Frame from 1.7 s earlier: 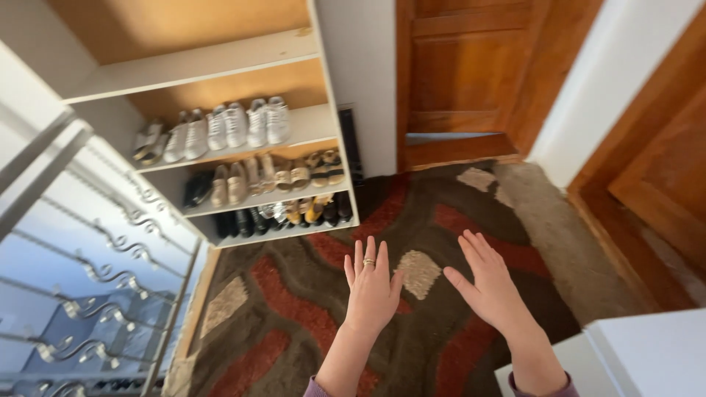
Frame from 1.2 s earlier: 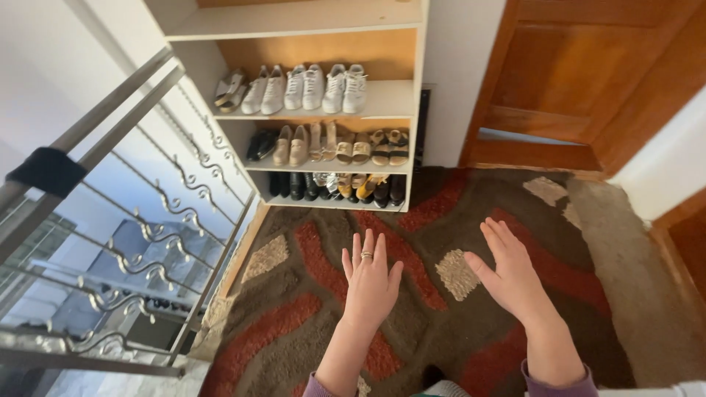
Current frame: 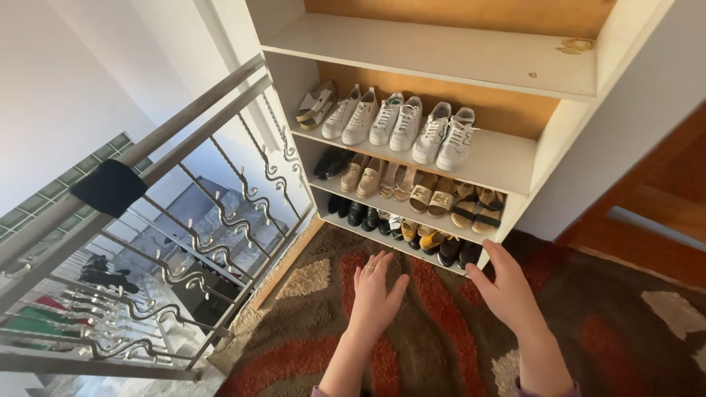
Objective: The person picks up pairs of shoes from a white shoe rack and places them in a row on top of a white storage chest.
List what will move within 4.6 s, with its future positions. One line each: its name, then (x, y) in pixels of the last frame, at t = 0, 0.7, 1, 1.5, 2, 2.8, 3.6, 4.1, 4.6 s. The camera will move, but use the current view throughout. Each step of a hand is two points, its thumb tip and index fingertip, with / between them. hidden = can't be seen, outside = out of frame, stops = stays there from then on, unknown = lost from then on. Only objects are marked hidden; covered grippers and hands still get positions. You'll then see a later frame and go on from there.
white New Balance sneaker: (431, 135) (431, 135) (431, 135) (431, 135) (433, 140) (436, 144) (417, 161) (431, 187) (496, 244)
white New Balance sneaker with loose lace: (457, 140) (457, 140) (457, 140) (457, 140) (459, 148) (463, 147) (447, 171) (460, 205) (524, 282)
left hand: (405, 275)/(392, 254) (364, 192)/(366, 188) (380, 182)/(378, 181) (412, 165)/(407, 172) (424, 160)/(423, 169) (437, 156)/(430, 167) (406, 189)/(406, 192) (406, 220)/(408, 220) (451, 273)/(454, 271)
right hand: (469, 266)/(484, 241) (416, 201)/(430, 195) (429, 188)/(435, 190) (453, 176)/(452, 178) (458, 166)/(457, 177) (465, 154)/(465, 166) (443, 200)/(445, 203) (441, 239)/(451, 242) (484, 313)/(498, 319)

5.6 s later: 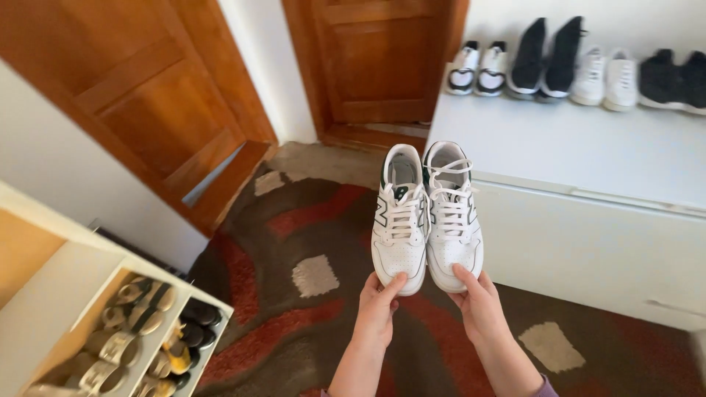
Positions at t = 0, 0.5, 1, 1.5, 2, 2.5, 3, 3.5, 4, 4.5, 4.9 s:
white New Balance sneaker: (399, 218) (509, 208) (576, 154) (586, 129) (597, 117) (601, 88) (588, 73) (585, 77) (590, 72) stops
white New Balance sneaker with loose lace: (452, 216) (559, 223) (623, 179) (629, 155) (636, 138) (637, 99) (620, 81) (615, 87) stops
left hand: (404, 274)/(397, 266) (512, 256)/(497, 249) (576, 187)/(561, 190) (588, 152)/(572, 158) (602, 138)/(586, 145) (612, 106)/(589, 115) (606, 85)/(582, 96) (600, 93)/(569, 106) (605, 95)/(574, 103) (587, 95)/(576, 96) (564, 94)/(547, 94)
right hand: (456, 265)/(456, 249) (574, 263)/(568, 252) (638, 192)/(632, 191) (643, 153)/(638, 158) (655, 132)/(648, 137) (661, 90)/(654, 100) (646, 66)/(640, 79) (638, 75)/(640, 92) (636, 86)/(644, 97) (616, 84)/(604, 88) (586, 89)/(570, 87)

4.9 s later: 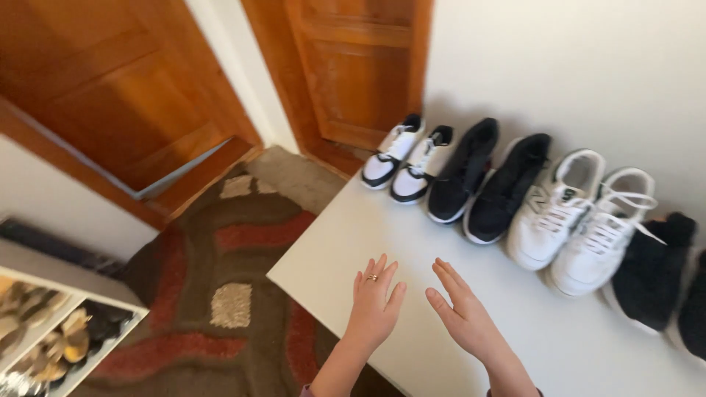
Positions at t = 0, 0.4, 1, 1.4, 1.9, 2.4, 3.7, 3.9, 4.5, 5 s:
left hand: (401, 285)/(397, 265) (305, 333)/(286, 303) outside outside outside outside outside outside outside outside
right hand: (429, 292)/(434, 266) (336, 333)/(346, 287) outside/(180, 356) outside outside outside outside outside outside outside

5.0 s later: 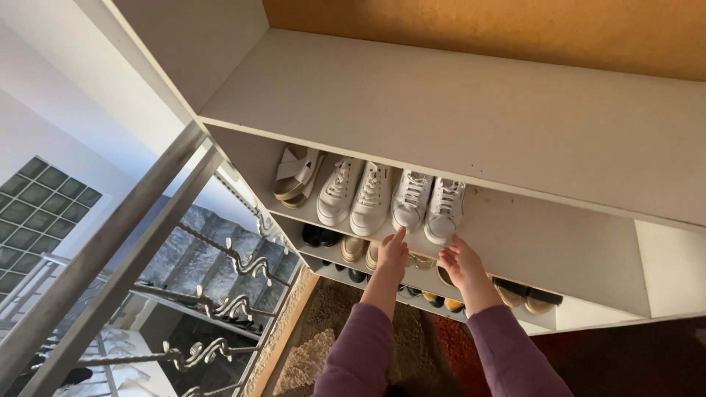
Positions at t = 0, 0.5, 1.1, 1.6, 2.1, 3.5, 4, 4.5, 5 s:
white sneaker with green insole: (410, 201) (413, 204) (416, 209) (413, 270) (436, 341) hidden hidden hidden hidden
white sneaker with grey lining: (443, 210) (448, 213) (455, 217) (463, 278) (506, 354) hidden hidden hidden hidden
left hand: (405, 225)/(396, 235) (409, 214)/(408, 227) (418, 218)/(409, 228) (407, 310)/(401, 304) (421, 383)/(414, 368) unknown
right hand: (452, 232)/(450, 245) (450, 222)/(449, 238) (458, 222)/(457, 235) (464, 318)/(461, 312) (497, 396)/(486, 385) unknown

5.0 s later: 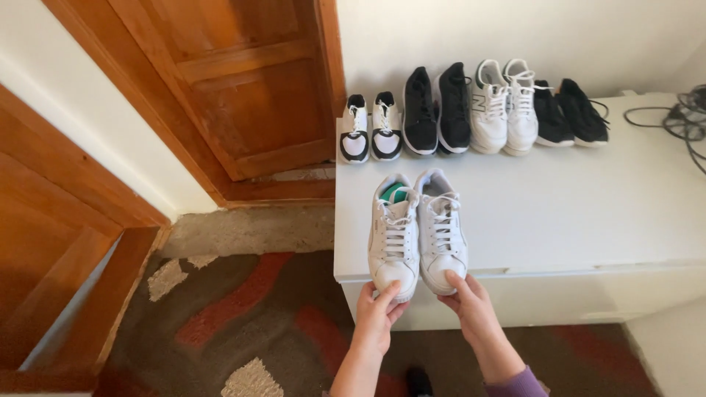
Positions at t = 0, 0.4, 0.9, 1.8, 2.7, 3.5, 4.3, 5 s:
white sneaker with green insole: (394, 237) (368, 197) (362, 180) (354, 179) (344, 185) hidden hidden hidden
white sneaker with grey lining: (441, 232) (403, 192) (392, 175) (385, 177) (376, 185) hidden hidden hidden
left hand: (397, 280)/(388, 276) (373, 235)/(366, 238) (367, 217)/(361, 221) (355, 225)/(344, 226) (269, 298)/(234, 293) outside outside unknown
right hand: (450, 272)/(443, 267) (412, 223)/(408, 229) (400, 206)/(398, 210) (386, 220)/(404, 231) (291, 272)/(272, 241) outside outside unknown

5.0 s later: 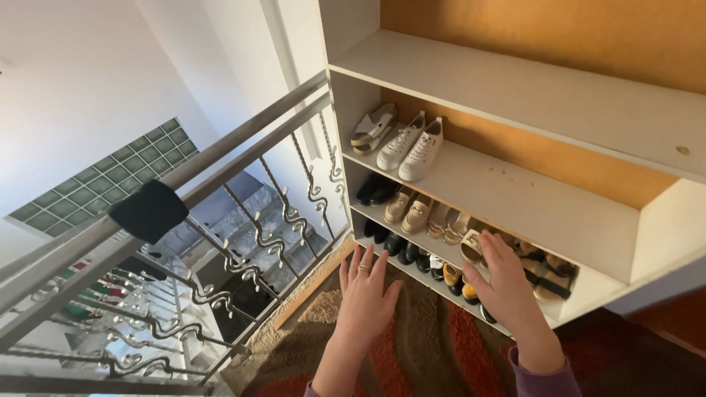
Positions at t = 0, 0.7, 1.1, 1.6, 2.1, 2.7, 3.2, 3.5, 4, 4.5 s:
white canvas sneaker with heel tab: (400, 143) (400, 143) (400, 143) (398, 149) (398, 151) (407, 151) (451, 204) (496, 257) outside outside
white canvas sneaker with heel tab: (422, 151) (422, 151) (422, 151) (421, 157) (421, 159) (434, 162) (485, 233) (538, 302) outside outside
left hand: (398, 282)/(386, 252) (373, 201)/(368, 194) (371, 163)/(367, 160) (391, 159)/(381, 170) (397, 156)/(390, 165) (396, 168)/(394, 174) (427, 229)/(427, 229) (456, 287)/(460, 278) outside outside
right hand: (465, 265)/(480, 235) (424, 220)/(440, 202) (404, 179)/(419, 187) (419, 169)/(423, 184) (419, 162)/(422, 177) (427, 183)/(430, 193) (467, 265)/(471, 270) (507, 343)/(512, 341) outside outside

